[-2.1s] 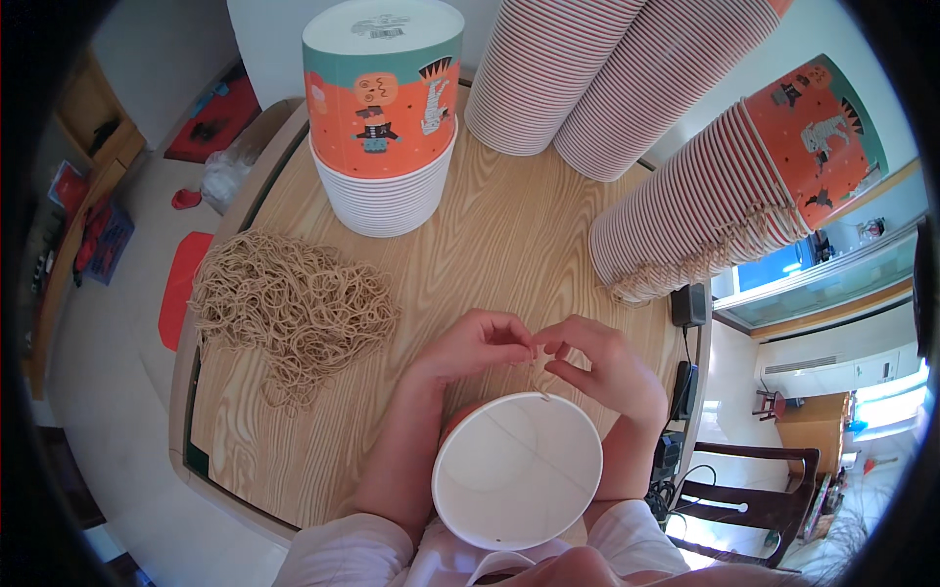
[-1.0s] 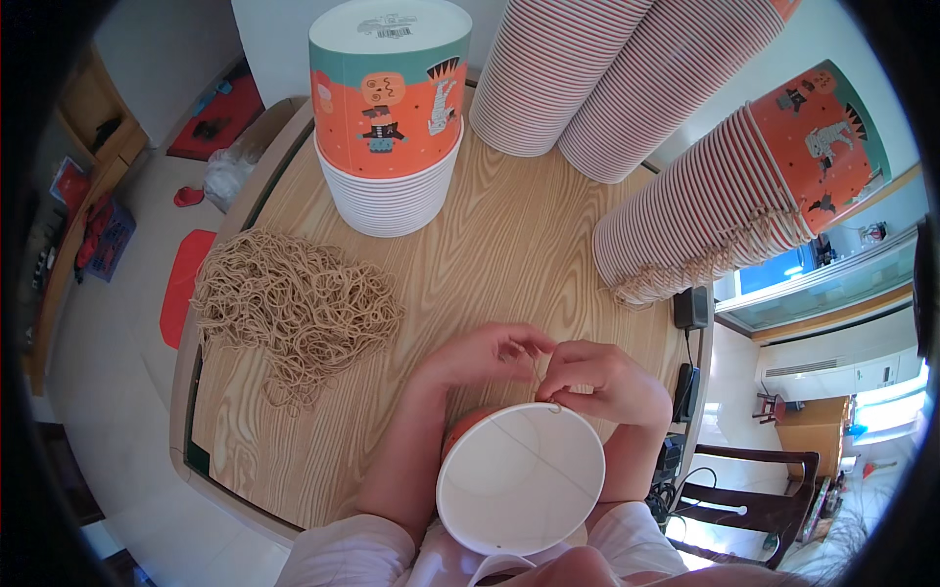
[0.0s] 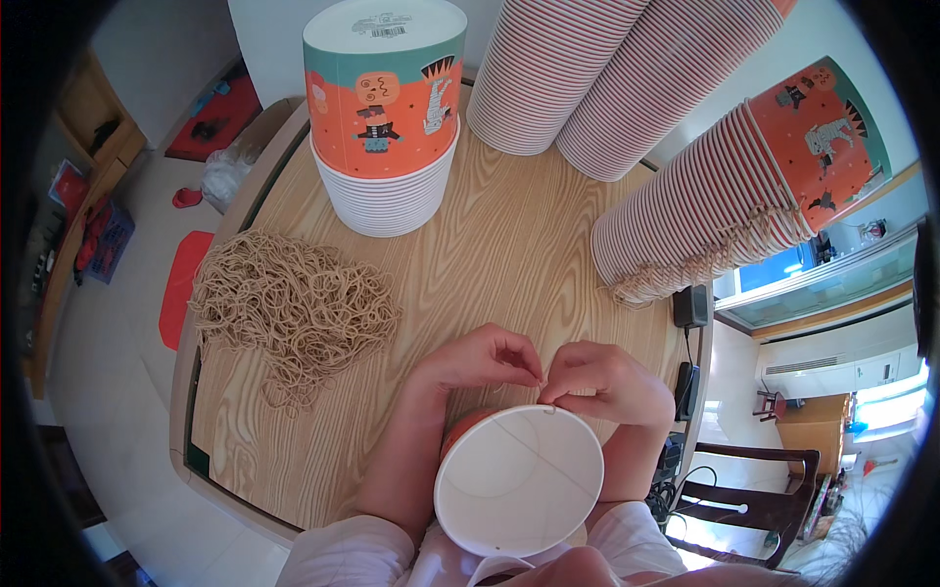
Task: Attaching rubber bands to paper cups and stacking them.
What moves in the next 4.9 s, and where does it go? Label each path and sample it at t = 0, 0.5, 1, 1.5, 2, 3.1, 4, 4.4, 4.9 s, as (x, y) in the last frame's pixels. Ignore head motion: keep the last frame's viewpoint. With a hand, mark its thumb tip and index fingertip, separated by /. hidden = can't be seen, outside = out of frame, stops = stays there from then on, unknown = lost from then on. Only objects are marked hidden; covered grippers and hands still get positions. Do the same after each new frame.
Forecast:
orange paper cup with white interior: (519, 480) (517, 486) (517, 489) (519, 504) (514, 538) outside stops
tan rubber band string: (545, 396) (544, 396) (539, 386) (485, 367) (421, 505) outside outside outside (481, 585)
left hand: (533, 383)/(538, 377) (531, 382)/(538, 376) (526, 354)/(539, 346) (381, 313)/(415, 331) (319, 568)/(347, 545) outside outside outside/(472, 584) outside
right hand: (556, 409)/(550, 401) (555, 416)/(547, 408) (559, 415)/(559, 393) (571, 425)/(577, 404) (582, 508)/(576, 497) outside outside outside (524, 566)/(534, 555)

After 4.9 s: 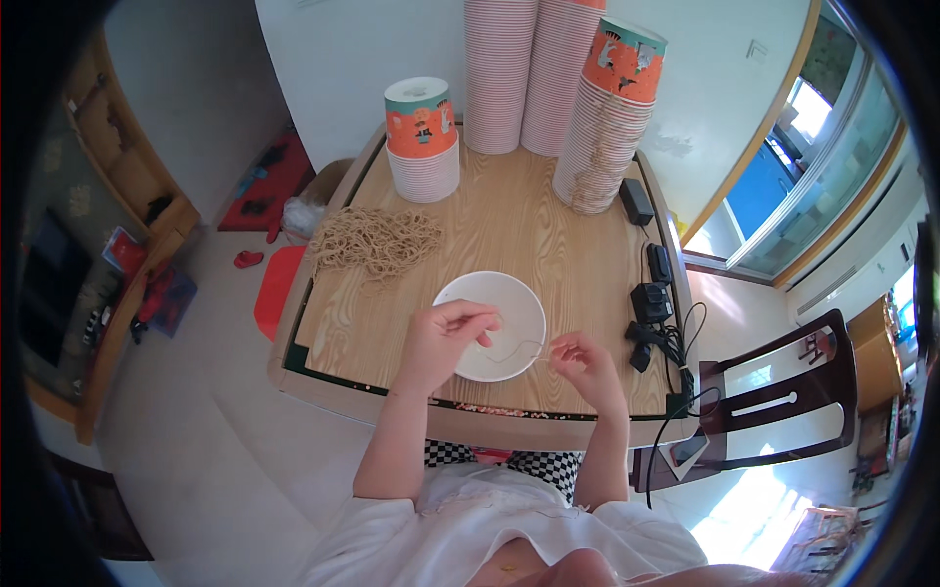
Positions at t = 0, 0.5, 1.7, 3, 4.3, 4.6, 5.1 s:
orange paper cup with white interior: (493, 326) (493, 326) (493, 326) (496, 361) (494, 355) stops
tan rubber band string: (514, 351) (500, 348) (510, 366) (475, 379) stops
left hand: (492, 324)/(498, 316) (474, 312)/(479, 303) (518, 322)/(516, 323) (490, 309)/(485, 310) (489, 302)/(484, 304) stops
right hand: (551, 359)/(555, 346) (553, 325)/(554, 319) (528, 328)/(531, 319) (520, 312)/(520, 304) (506, 291)/(496, 296) (500, 292)/(488, 295) (494, 286)/(486, 291)

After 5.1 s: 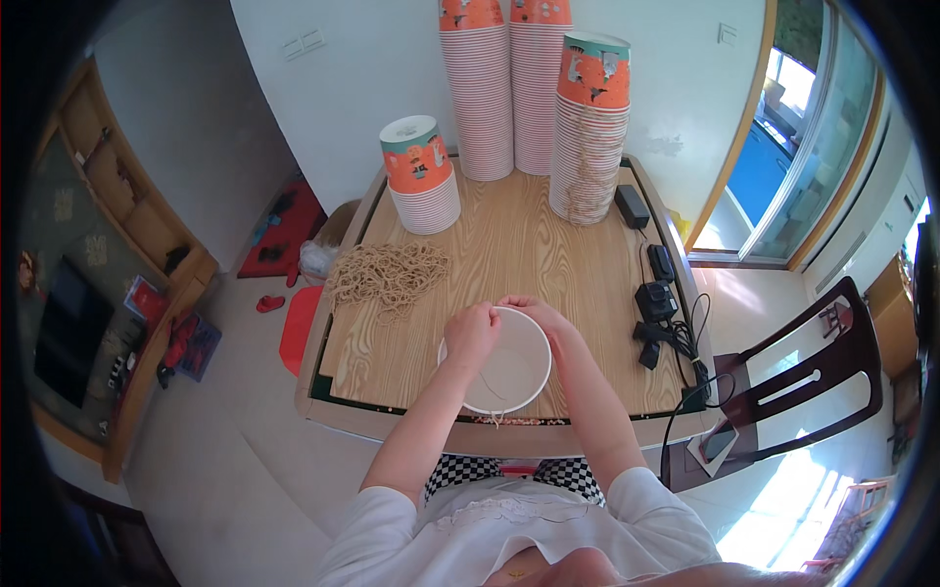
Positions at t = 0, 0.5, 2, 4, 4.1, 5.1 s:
orange paper cup with white interior: (501, 362) (499, 363) (498, 362) (533, 318) (533, 317) (535, 310)
tan rubber band string: (489, 390) (489, 391) (487, 385) (523, 310) (523, 307) (529, 298)
left hand: (495, 315)/(491, 319) (495, 316)/(490, 319) (489, 311)/(485, 309) (525, 283)/(531, 279) (525, 282)/(531, 278) (528, 279)/(537, 271)
right hand: (499, 304)/(493, 309) (500, 304)/(494, 310) (506, 298)/(503, 303) (534, 265)/(533, 260) (534, 263)/(533, 259) (538, 254)/(541, 250)

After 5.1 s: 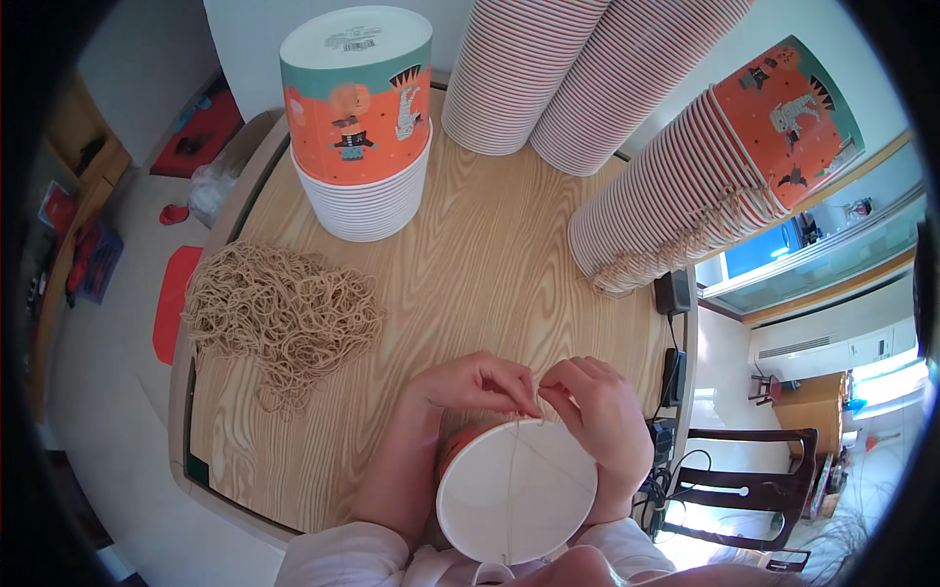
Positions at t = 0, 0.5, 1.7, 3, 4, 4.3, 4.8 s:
orange paper cup with white interior: (515, 490) (512, 494) (514, 503) (496, 522) (496, 522) (500, 526) (503, 526)
tan rubber band string: (511, 473) (498, 476) (522, 461) (500, 490) (459, 472) (475, 507) (488, 502)
left hand: (515, 415)/(535, 415) (508, 415)/(523, 415) (514, 435)/(524, 429) (520, 477)/(508, 441) (492, 440)/(507, 439) (514, 441)/(526, 437) (526, 446)/(523, 434)
right hand: (548, 393)/(555, 387) (549, 392)/(555, 387) (554, 395)/(561, 389) (527, 422)/(535, 416) (541, 409)/(548, 407) (539, 412)/(545, 409) (547, 431)/(549, 423)

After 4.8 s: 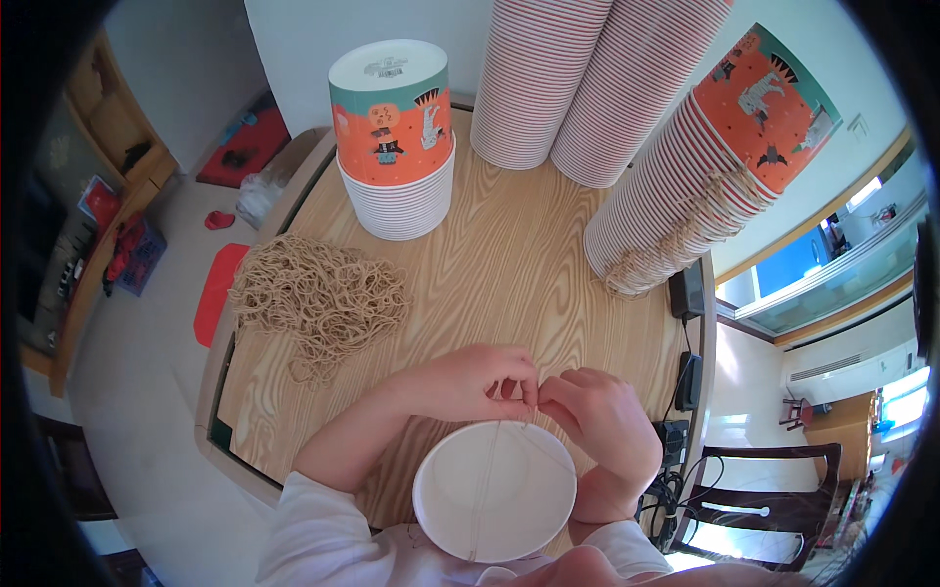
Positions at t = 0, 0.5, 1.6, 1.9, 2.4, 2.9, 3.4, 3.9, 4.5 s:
orange paper cup with white interior: (495, 492) (496, 483) stops
left hand: (527, 419)/(525, 409) (535, 401)/(527, 395) (526, 397)/(522, 397) (519, 407)/(525, 403) (522, 402)/(522, 396) (513, 392)/(510, 387) (503, 386)/(496, 378) (509, 397)/(509, 381) (514, 405)/(512, 397)
right hand: (548, 407)/(551, 400) (544, 412)/(551, 406) (536, 409)/(549, 401) (536, 411)/(552, 393) (537, 408)/(552, 389) (541, 407)/(543, 392) (515, 441)/(512, 414) (524, 430)/(520, 410) (527, 425)/(523, 412)

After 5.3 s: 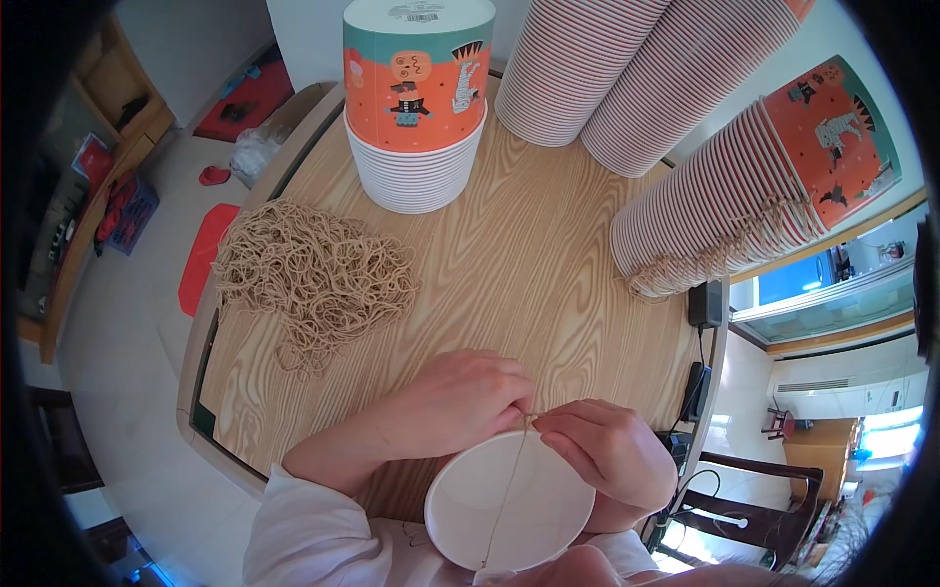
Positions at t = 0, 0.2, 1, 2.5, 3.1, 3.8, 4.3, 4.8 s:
left hand: (515, 414)/(511, 409) (509, 412)/(503, 409) (528, 399)/(531, 395) (544, 413)/(531, 407) (528, 401)/(519, 395) (522, 402)/(514, 397) (521, 405)/(514, 396) (517, 408)/(509, 394)
right hand: (551, 439)/(546, 426) (550, 439)/(544, 426) (538, 410)/(548, 390) (552, 382)/(551, 371) (543, 402)/(541, 393) (539, 413)/(540, 404) (538, 410)/(535, 407) (540, 424)/(537, 417)

